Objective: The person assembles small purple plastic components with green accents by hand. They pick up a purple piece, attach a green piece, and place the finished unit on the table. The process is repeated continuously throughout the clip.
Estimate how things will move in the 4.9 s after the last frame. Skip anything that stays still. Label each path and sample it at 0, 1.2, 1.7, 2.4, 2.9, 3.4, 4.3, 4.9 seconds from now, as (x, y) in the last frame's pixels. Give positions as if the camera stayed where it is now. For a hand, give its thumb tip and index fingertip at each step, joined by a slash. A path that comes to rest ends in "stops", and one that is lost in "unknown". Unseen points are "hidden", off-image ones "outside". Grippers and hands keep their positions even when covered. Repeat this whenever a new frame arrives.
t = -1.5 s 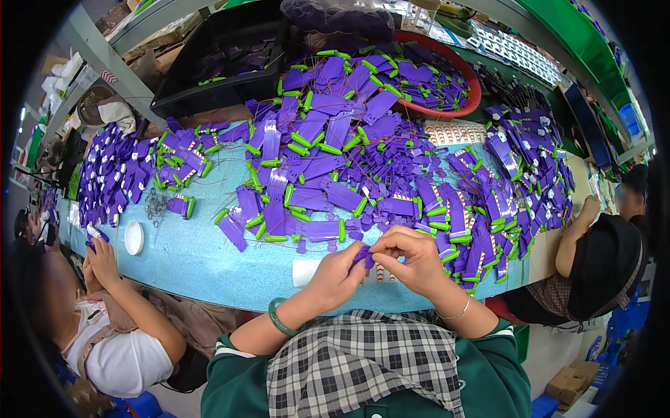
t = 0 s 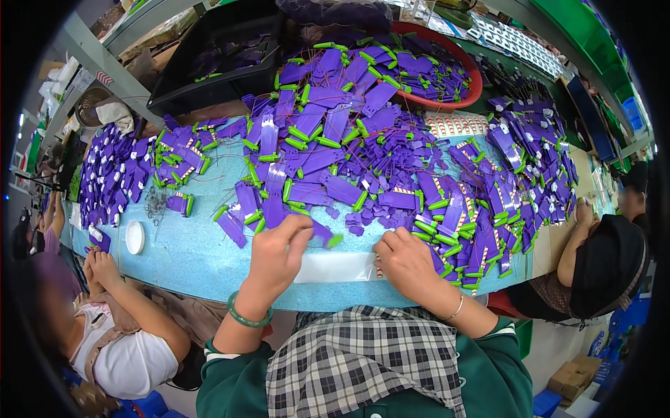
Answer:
purple plate with green tip: (319, 232) (343, 237) (346, 240) (349, 242) (350, 242) (352, 248) (350, 265) (366, 280)
red and white striped sticker: (379, 269) (367, 238) (364, 241) (367, 248) (367, 248) (369, 251) (363, 263) (370, 259)
left hand: (308, 234)/(308, 228) (350, 248)/(354, 232) (350, 253)/(359, 228) (361, 261)/(364, 240) (361, 263)/(367, 241) (358, 260)/(368, 253) (344, 263)/(345, 268) (351, 282)/(353, 281)
right hand: (381, 262)/(382, 255) (367, 252)/(371, 248) (359, 254)/(366, 251) (363, 253)/(374, 255) (362, 254)/(373, 255) (359, 258)/(371, 244) (364, 247)/(362, 247) (361, 269)/(367, 287)

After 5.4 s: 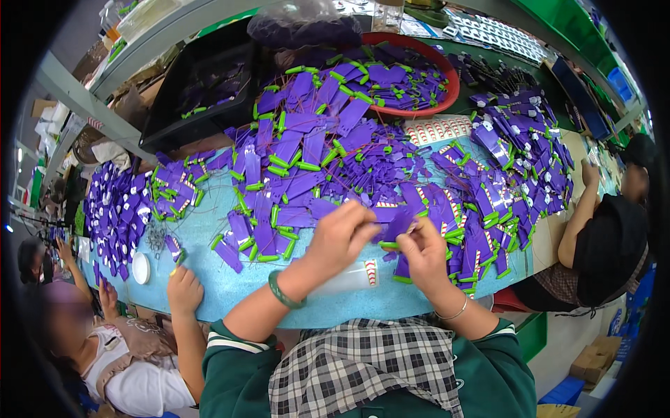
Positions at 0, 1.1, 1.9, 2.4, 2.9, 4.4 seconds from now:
purple plate with green tip: (397, 227) (368, 261) (337, 301) (267, 268) (338, 270) (331, 261)
purple plate with green tip: (327, 210) (345, 259) (334, 302) (267, 270) (337, 272) (331, 263)
red and white striped sticker: (411, 227) (377, 258) hidden hidden hidden (343, 262)
small purple plastic clip: hidden hidden hidden (346, 242) (344, 262) (326, 239)
left hand: (371, 227)/(367, 220) (340, 269)/(337, 257) (346, 308)/(339, 300) (282, 269)/(281, 262) (345, 275)/(346, 270) (335, 254)/(345, 248)
right hand: (395, 240)/(397, 231) (374, 269)/(368, 251) (355, 305)/(354, 295) (349, 251)/(355, 246) (353, 268)/(353, 258) (418, 236)/(402, 205)

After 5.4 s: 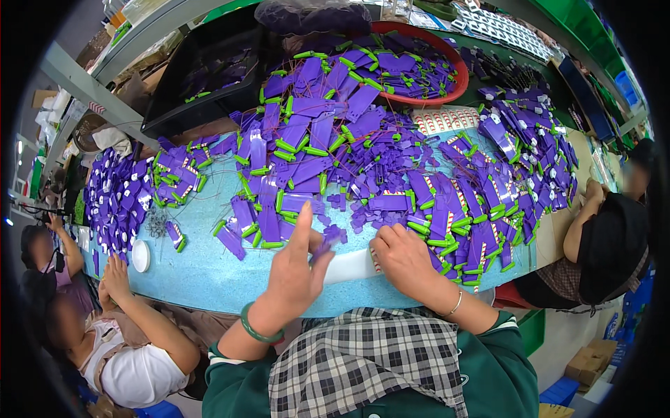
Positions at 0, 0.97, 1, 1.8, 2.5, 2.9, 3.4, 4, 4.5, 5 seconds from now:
purple plate with green tip: (326, 243) (333, 249) (333, 250) (338, 245) (345, 257) (357, 267) (343, 270) (358, 281) (382, 233) (374, 232)
red and white striped sticker: (376, 260) (356, 245) (354, 246) (354, 246) (359, 256) (347, 274) (354, 267) (378, 249) (394, 236) (393, 235)
left hand: (329, 252)/(317, 211) (355, 259)/(355, 261) (354, 259)/(355, 259) (343, 263)/(349, 232) (357, 269)/(362, 254) (356, 256)/(368, 282) (339, 270)/(338, 270) (345, 285)/(349, 285) (362, 241)/(359, 236) (336, 205)/(332, 199)
right hand: (382, 254)/(381, 250) (368, 250)/(371, 239) (365, 254)/(367, 242) (354, 259)/(361, 254) (356, 259)/(368, 251) (346, 272)/(345, 257) (359, 253)/(350, 251) (355, 271)/(360, 290) (383, 247)/(383, 238) (386, 248)/(378, 228)

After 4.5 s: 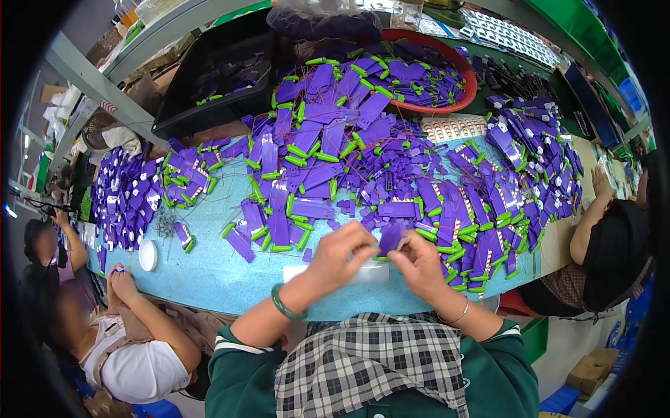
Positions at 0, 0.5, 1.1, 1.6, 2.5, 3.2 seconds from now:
purple plate with green tip: (390, 239) (382, 238) (373, 259) (347, 295) (307, 250) (362, 274)
purple plate with green tip: hidden hidden (359, 256) (350, 299) (307, 252) (361, 275)
red and white striped sticker: (402, 242) (400, 242) (380, 272) (361, 299) hidden hidden
white sticker backing strip: (351, 274) (351, 274) (351, 274) (351, 274) (339, 277) (305, 285)
small purple plastic clip: hidden hidden hidden hidden (362, 255) (365, 270)
left hand: (370, 246)/(367, 242) (345, 210)/(341, 205) (352, 265)/(353, 249) (354, 303)/(356, 293) (310, 249)/(318, 246) (372, 276)/(369, 279)
right hand: (391, 252)/(391, 244) (393, 253)/(386, 234) (385, 271)/(371, 253) (367, 305)/(358, 291) (365, 250)/(363, 247) (367, 267)/(375, 264)

